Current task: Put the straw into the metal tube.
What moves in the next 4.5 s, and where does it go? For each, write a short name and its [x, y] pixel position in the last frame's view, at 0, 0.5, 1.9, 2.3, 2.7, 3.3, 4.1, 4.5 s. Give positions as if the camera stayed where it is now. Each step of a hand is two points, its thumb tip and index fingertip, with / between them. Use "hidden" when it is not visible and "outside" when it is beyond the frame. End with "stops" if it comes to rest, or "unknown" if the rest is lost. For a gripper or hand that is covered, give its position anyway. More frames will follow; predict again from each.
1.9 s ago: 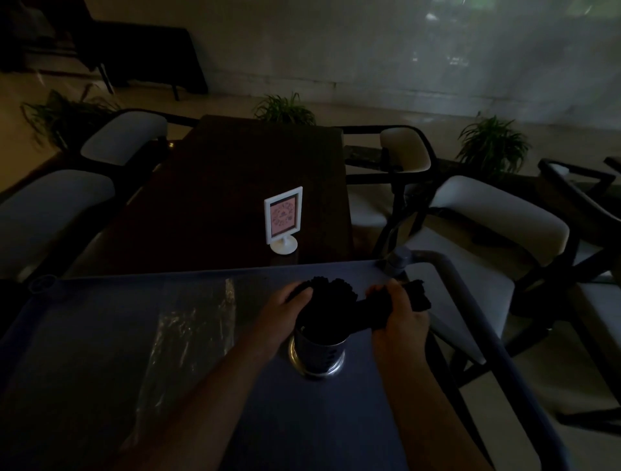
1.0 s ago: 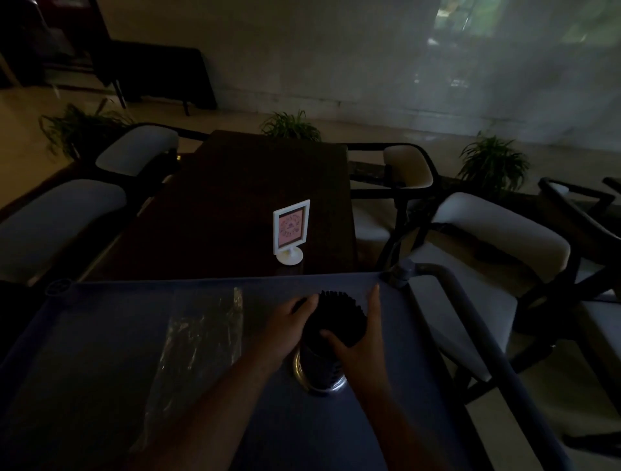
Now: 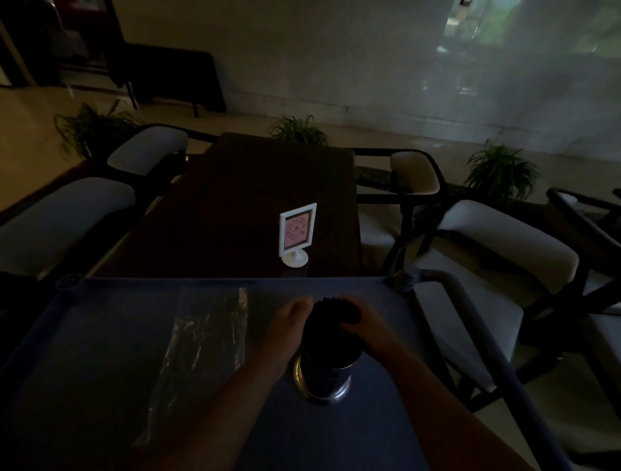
bundle of black straws: [334, 322] [336, 316] [350, 296] [342, 301] [328, 259] [375, 314] [374, 323] [368, 379]
left hand: [312, 298]/[320, 301] [314, 297]/[321, 299] [360, 273]/[357, 238] [328, 257]/[336, 272] [359, 288]/[359, 283] [350, 309]/[350, 291] [336, 331]/[350, 333] [330, 367]/[332, 375]
right hand: [337, 322]/[335, 313] [331, 309]/[325, 303] [394, 258]/[391, 267] [360, 289]/[339, 279] [318, 300]/[336, 251] [362, 288]/[342, 276] [374, 283]/[369, 270] [398, 316]/[402, 337]

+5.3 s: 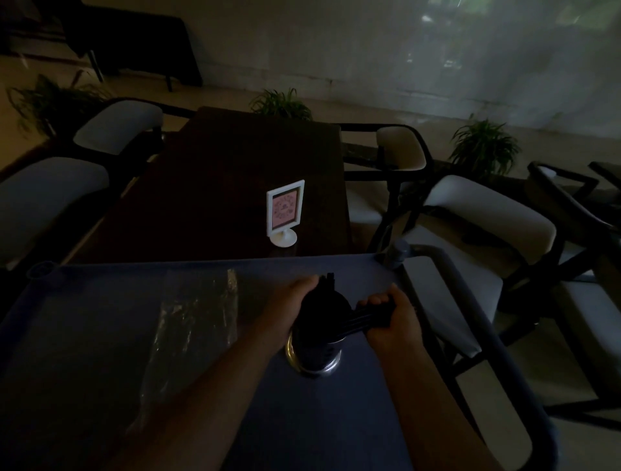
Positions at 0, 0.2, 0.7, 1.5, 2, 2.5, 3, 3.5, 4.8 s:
bundle of black straws: [361, 319] [369, 309] [372, 293] [367, 297] [333, 310] [327, 312] [331, 302] [335, 294] [337, 300]
left hand: [317, 277]/[326, 282] [314, 278]/[325, 285] [309, 280]/[321, 289] [309, 280]/[319, 291] [308, 280]/[317, 292] [326, 352]/[312, 293] [328, 311]/[325, 288] [332, 318]/[331, 292] [308, 310]/[308, 270]
right hand: [388, 284]/[388, 296] [391, 277]/[388, 285] [352, 278]/[351, 286] [381, 258]/[372, 266] [323, 312]/[363, 272] [322, 341]/[337, 293] [327, 322]/[329, 296] [330, 311]/[331, 295] [346, 298]/[350, 250]

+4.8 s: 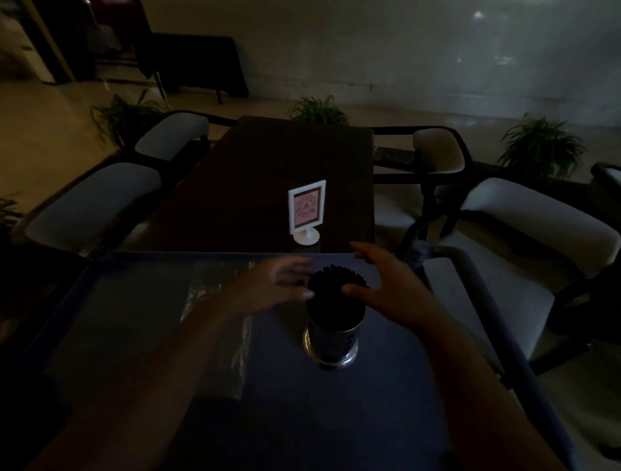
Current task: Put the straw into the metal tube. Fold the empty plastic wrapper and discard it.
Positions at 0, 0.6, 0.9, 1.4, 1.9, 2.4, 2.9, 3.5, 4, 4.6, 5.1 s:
clear plastic wrapper: [221, 335] [221, 335] [221, 335] [214, 330] [211, 324] [195, 296] [166, 275] [153, 284] [154, 290] [158, 300] [167, 292]
left hand: [306, 297]/[311, 261] [195, 287]/[202, 284] [170, 304]/[173, 304] [182, 328]/[176, 330] [179, 325]/[176, 327] [154, 291]/[157, 291] [126, 258]/[125, 234] [102, 251]/[113, 248] [97, 251]/[120, 249] [114, 273]/[119, 267] [110, 268]/[134, 273]
right hand: [343, 288]/[352, 243] [231, 289]/[217, 279] [229, 308]/[220, 302] [253, 326]/[255, 331] [252, 324]/[250, 326] [237, 284]/[233, 290] [218, 265]/[220, 218] [220, 257]/[211, 253] [223, 244]/[216, 245] [216, 270]/[198, 274] [215, 273]/[211, 281]

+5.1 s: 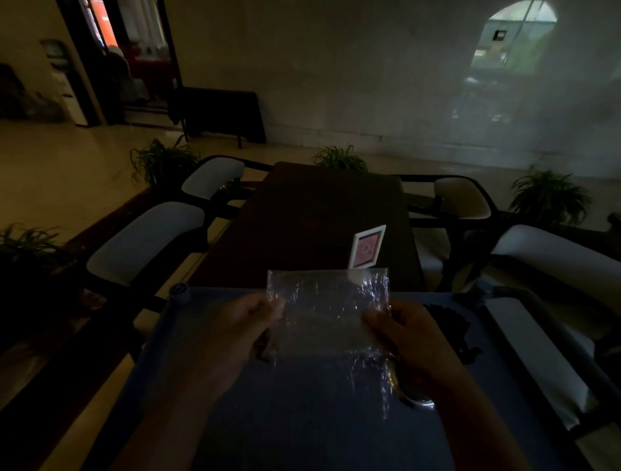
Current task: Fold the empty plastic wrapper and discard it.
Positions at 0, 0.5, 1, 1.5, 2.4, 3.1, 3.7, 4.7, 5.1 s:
clear plastic wrapper: [328, 328] [330, 333] [329, 331] [322, 317] [302, 305] [337, 333] [340, 333] [324, 333] [317, 310]
left hand: [281, 304]/[287, 309] [278, 306]/[282, 305] [268, 309]/[280, 317] [283, 319]/[271, 320] [294, 302]/[299, 291] [319, 323]/[326, 321] [307, 315]/[310, 307] [314, 326]/[309, 307] [302, 327]/[302, 321]
right hand: [365, 311]/[360, 319] [376, 303]/[361, 297] [385, 304]/[374, 311] [358, 313]/[369, 307] [342, 310]/[320, 309] [349, 324]/[352, 334] [374, 313]/[363, 310] [376, 317]/[372, 307] [312, 343]/[307, 324]

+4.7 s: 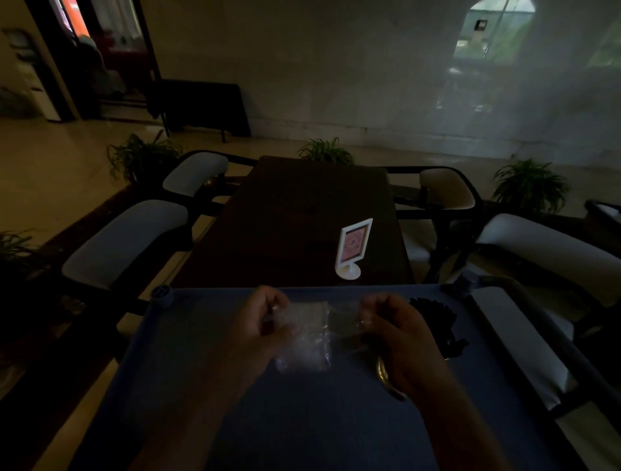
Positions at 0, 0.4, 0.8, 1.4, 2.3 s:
clear plastic wrapper: [310, 334] [302, 310] [194, 411] outside outside
left hand: [299, 328]/[294, 309] [287, 328]/[288, 323] [180, 431]/[174, 415] outside outside
right hand: [363, 315]/[359, 305] [297, 346]/[293, 325] [202, 419]/[199, 406] outside outside

